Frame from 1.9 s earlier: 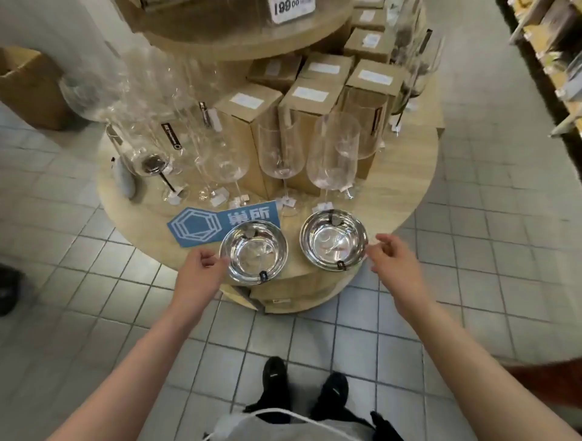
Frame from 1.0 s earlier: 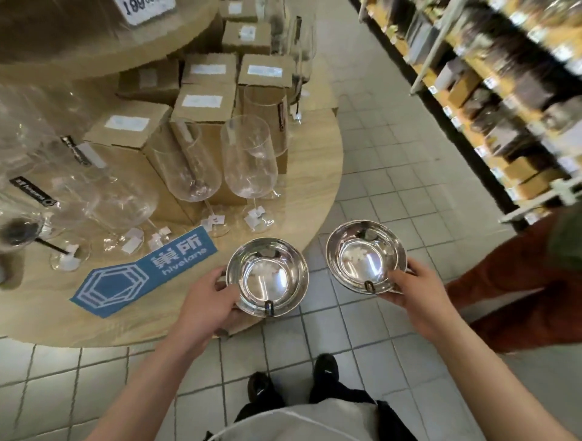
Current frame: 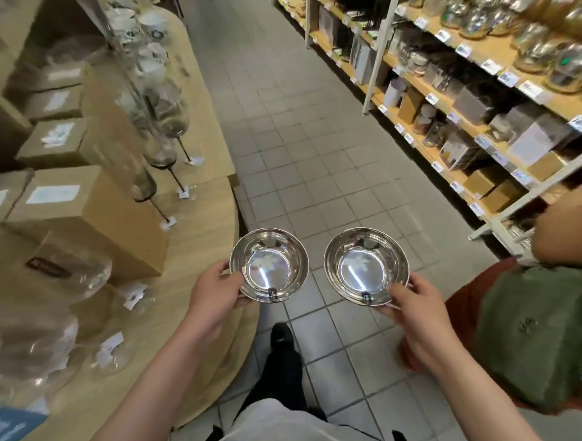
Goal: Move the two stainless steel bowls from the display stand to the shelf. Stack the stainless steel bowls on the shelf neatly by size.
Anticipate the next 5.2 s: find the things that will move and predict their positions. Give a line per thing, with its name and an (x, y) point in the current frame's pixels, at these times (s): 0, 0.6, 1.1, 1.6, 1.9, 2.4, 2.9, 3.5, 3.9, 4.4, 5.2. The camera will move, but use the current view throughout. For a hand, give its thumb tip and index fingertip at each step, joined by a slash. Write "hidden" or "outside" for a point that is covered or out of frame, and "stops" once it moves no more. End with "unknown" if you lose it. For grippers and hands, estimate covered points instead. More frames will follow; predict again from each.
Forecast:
polished wide-rim steel bowl: (269, 265) (314, 131) (335, 91) (383, 54) (411, 31) (458, 24) (494, 21) (500, 38) (496, 34) hidden hidden
polished wide-rim steel bowl: (366, 266) (386, 142) (417, 91) (455, 65) (476, 46) (500, 36) (532, 16) (535, 18) (516, 21) (505, 27) (505, 32)
left hand: (245, 277)/(250, 263) (293, 131)/(299, 125) (320, 91)/(323, 88) (369, 53)/(372, 51) (397, 29)/(403, 26) (445, 23)/(447, 22) (481, 23)/(483, 22) (490, 39)/(493, 42) (491, 31)/(491, 36) (494, 27)/(495, 30) (491, 31)/(497, 29)
right hand: (384, 288)/(381, 272) (398, 166)/(399, 159) (425, 110)/(426, 105) (459, 82)/(461, 80) (476, 62)/(478, 61) (500, 49)/(501, 48) (531, 27)/(532, 29) (534, 27)/(535, 27) (517, 29)/(518, 30) (510, 34)/(508, 38) (513, 41)/(508, 45)

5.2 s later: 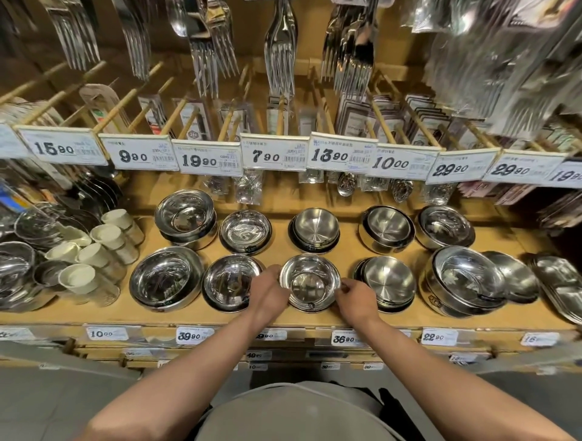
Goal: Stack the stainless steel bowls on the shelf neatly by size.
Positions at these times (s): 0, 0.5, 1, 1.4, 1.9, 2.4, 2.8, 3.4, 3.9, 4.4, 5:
polished wide-rim steel bowl: (185, 214) (185, 214) (185, 214) (185, 214) (185, 214) (185, 214) (185, 214) (185, 214) (185, 214) (184, 213) (239, 224)
left hand: (283, 290)/(289, 279) (283, 292)/(280, 268) (280, 288)/(282, 269) (284, 288)/(286, 277) (282, 289)/(286, 282) (284, 290)/(285, 282) (252, 283)/(256, 276) (202, 255)/(204, 249) (174, 233)/(153, 232) (177, 229)/(174, 237) (215, 236)/(209, 233)
right hand: (339, 288)/(334, 292) (334, 287)/(332, 289) (333, 288)/(332, 284) (333, 288)/(331, 291) (332, 287)/(330, 289) (332, 287)/(331, 291) (336, 283)/(339, 272) (355, 273)/(346, 268) (334, 269)/(324, 267) (339, 262)/(328, 259) (371, 259)/(360, 252)

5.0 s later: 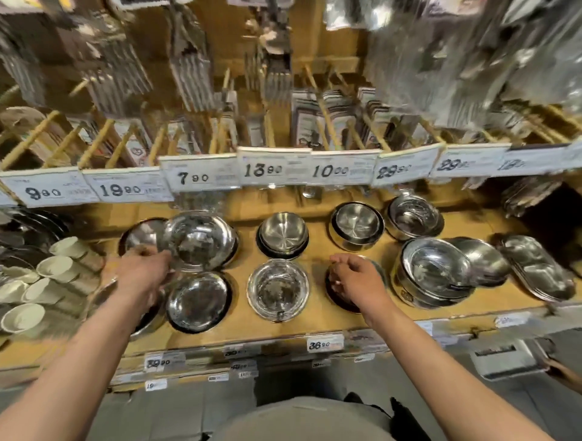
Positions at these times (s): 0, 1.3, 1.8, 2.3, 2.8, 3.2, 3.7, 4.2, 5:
polished wide-rim steel bowl: (197, 241) (393, 279) (377, 277) (311, 277) (275, 284) (267, 288) (261, 288) hidden hidden
polished wide-rim steel bowl: (437, 267) (427, 266) (433, 255) (378, 249) (327, 264) (304, 274) (289, 278) (280, 278) (280, 282)
left hand: (172, 257)/(166, 254) (355, 286)/(356, 280) (341, 284)/(340, 279) (277, 290)/(276, 287) (256, 294)/(249, 291) (254, 295)/(254, 292) (252, 296)/(250, 290) (248, 284)/(249, 287) (248, 293)/(247, 282)
right hand: (336, 264)/(323, 259) (457, 256)/(457, 255) (466, 258)/(468, 255) (411, 260)/(412, 252) (352, 276)/(357, 269) (324, 285)/(329, 278) (309, 289)/(314, 284) (298, 288)/(304, 284) (302, 293)/(305, 296)

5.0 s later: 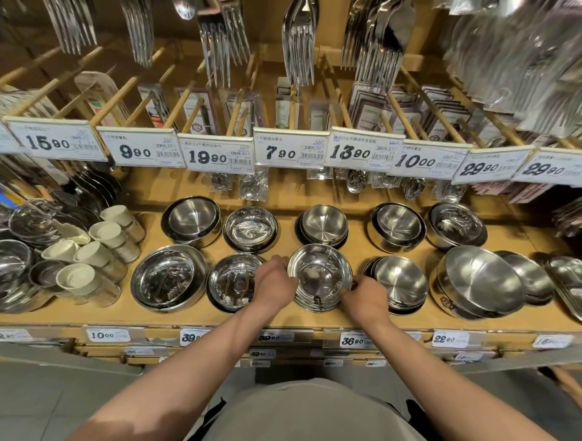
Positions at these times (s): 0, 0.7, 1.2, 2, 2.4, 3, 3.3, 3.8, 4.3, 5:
large brushed steel bowl: (483, 281) (483, 281) (483, 281) (483, 281) (483, 281) (483, 281) (483, 281) (486, 280) (460, 249) (295, 254)
left hand: (288, 280)/(287, 269) (288, 282)/(289, 273) (295, 278)/(286, 269) (294, 279)/(292, 287) (302, 270)/(300, 270) (395, 270)/(392, 268) (415, 269)/(412, 266) (402, 277)/(404, 274) (368, 276)/(379, 275) (204, 305)/(201, 308)
right hand: (342, 286)/(344, 290) (340, 285)/(345, 289) (346, 281)/(347, 289) (348, 284)/(348, 288) (397, 276)/(391, 276) (525, 300)/(516, 292) (524, 290)/(518, 283) (502, 290)/(498, 288) (476, 265)/(471, 259) (324, 267)/(322, 262)

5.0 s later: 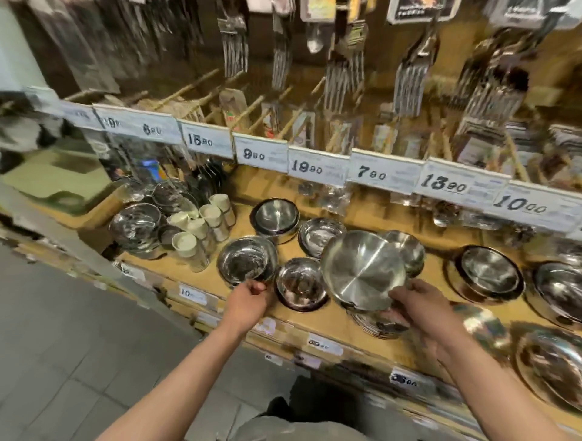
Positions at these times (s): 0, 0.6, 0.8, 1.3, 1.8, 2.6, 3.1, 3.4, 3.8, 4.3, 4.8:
large brushed steel bowl: (363, 270) (373, 280) (353, 268) (315, 258) (303, 247) (248, 257) (249, 255) (249, 256) (249, 256) (250, 264) (250, 264)
polished deep steel bowl: (246, 260) (246, 260) (246, 260) (245, 261) (235, 251) (189, 251) (194, 249) (195, 250) (195, 251) (256, 244) (393, 280)
left hand: (269, 292)/(267, 295) (267, 275)/(268, 274) (236, 264)/(234, 261) (227, 269)/(218, 261) (214, 255)/(209, 253) (165, 264)/(162, 249) (170, 261)/(166, 246) (170, 261)/(169, 246) (170, 264)/(169, 249) (233, 247)/(234, 236) (372, 282)/(372, 268)
right hand: (389, 292)/(388, 286) (393, 310)/(394, 303) (373, 296)/(372, 290) (334, 280)/(337, 273) (320, 267)/(323, 264) (267, 260)/(273, 263) (265, 270)/(276, 267) (264, 276)/(274, 274) (265, 271)/(272, 271) (323, 262)/(323, 260) (503, 349)/(490, 345)

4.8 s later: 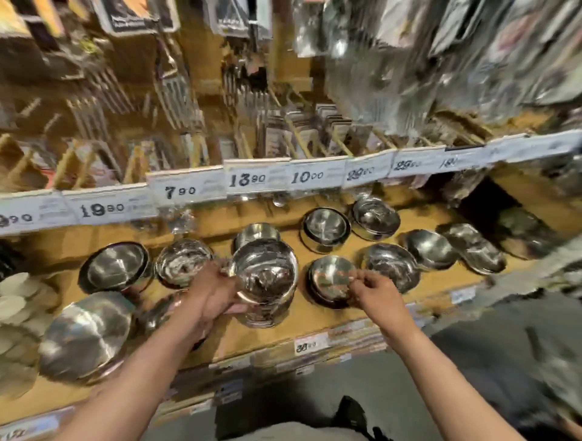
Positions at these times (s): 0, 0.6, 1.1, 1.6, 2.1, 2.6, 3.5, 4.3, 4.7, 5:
polished deep steel bowl: (263, 271) (352, 260) (378, 259) (392, 252) (426, 249) (437, 249) (454, 252) (472, 244) (486, 238) (477, 223)
small brushed steel bowl: (430, 248) (430, 248) (432, 248) (437, 258) (479, 225) (487, 231) (459, 242) (479, 236) (494, 232) (486, 216)
polished shallow steel bowl: hidden hidden hidden hidden (508, 244) (508, 244) (508, 244) (508, 244) (508, 244) (489, 229)
left hand: (243, 285)/(240, 270) (347, 274)/(333, 261) (372, 272)/(360, 257) (386, 261)/(375, 248) (422, 249)/(411, 244) (428, 252)/(420, 244) (451, 246)/(446, 247) (449, 273)/(448, 274) (451, 268)/(441, 263) (446, 245)/(424, 247)
right hand: (352, 281)/(344, 283) (441, 268)/(438, 266) (443, 255)/(452, 264) (455, 261)/(459, 268) (493, 240)/(491, 228) (504, 245)/(500, 236) (478, 243)/(473, 241) (489, 250)/(489, 241) (504, 243)/(502, 238) (493, 226)/(491, 225)

